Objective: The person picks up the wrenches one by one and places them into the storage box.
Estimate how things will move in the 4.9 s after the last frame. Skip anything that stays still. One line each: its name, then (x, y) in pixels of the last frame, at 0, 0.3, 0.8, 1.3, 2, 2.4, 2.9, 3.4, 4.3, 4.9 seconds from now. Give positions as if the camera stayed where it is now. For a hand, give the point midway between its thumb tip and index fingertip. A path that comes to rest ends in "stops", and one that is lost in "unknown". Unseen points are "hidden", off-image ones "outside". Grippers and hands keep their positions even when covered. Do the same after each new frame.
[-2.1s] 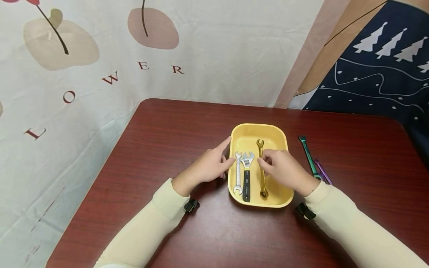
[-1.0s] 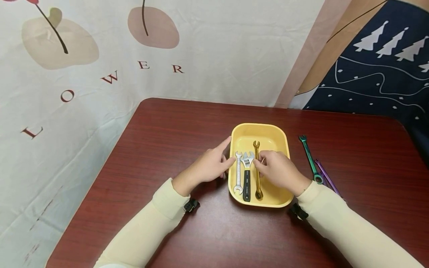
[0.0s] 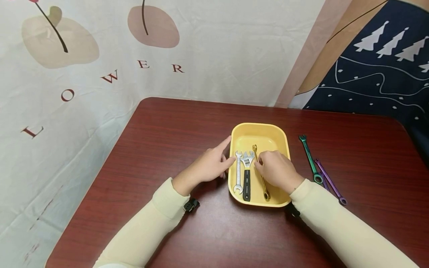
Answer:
right hand: (253, 167) (253, 168) (254, 166) (257, 170) (254, 170) (254, 167) (262, 151) (280, 145) (310, 142) (317, 148)

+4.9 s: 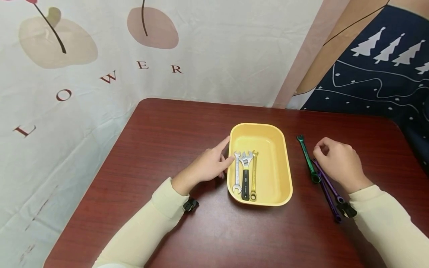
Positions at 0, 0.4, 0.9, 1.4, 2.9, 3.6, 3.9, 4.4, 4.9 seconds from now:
small light purple wrench: (328, 181) (328, 181) (328, 181) (329, 183) (332, 185) (331, 183) (328, 177) (320, 170) (308, 165)
right hand: (312, 149) (314, 159) (315, 170) (314, 172) (319, 170) (317, 166) (316, 161) (305, 155) (297, 149)

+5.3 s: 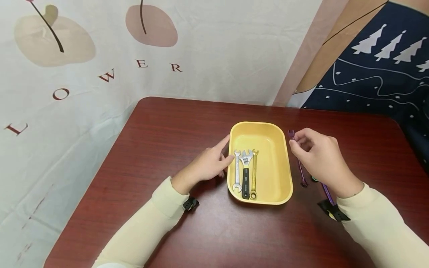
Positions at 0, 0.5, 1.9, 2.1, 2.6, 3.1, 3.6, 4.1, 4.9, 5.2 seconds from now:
small light purple wrench: (298, 159) (280, 162) (264, 170) (263, 171) (262, 174) (261, 177) stops
right hand: (286, 143) (270, 148) (255, 159) (255, 160) (254, 162) (254, 165) (253, 165) (253, 167) (255, 158) (276, 151)

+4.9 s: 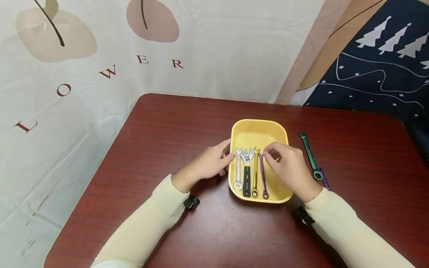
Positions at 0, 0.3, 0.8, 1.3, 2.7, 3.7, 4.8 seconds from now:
right hand: (259, 154) (280, 147) (303, 143) (304, 145) (301, 154) (305, 153) (295, 150)

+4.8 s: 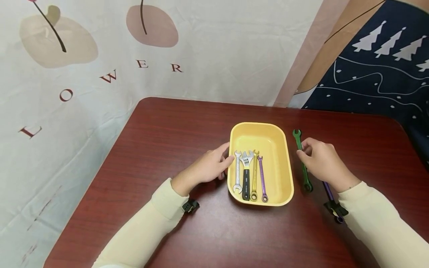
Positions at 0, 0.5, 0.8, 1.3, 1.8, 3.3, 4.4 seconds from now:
green combination wrench: (302, 160) (301, 158) (301, 156) (297, 153) (279, 159) (270, 170) (272, 173)
right hand: (293, 152) (292, 150) (293, 148) (287, 146) (270, 153) (262, 161) (266, 168)

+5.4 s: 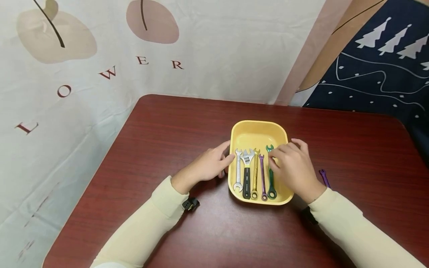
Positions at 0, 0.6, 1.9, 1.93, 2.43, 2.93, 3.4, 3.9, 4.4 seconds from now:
larger dark purple wrench: (326, 180) (326, 180) (332, 194) (332, 194) (333, 198) (332, 197) (329, 192) (321, 181) (318, 159)
right hand: (265, 159) (314, 147) (323, 184) (323, 184) (322, 187) (321, 185) (318, 181) (312, 169) (313, 148)

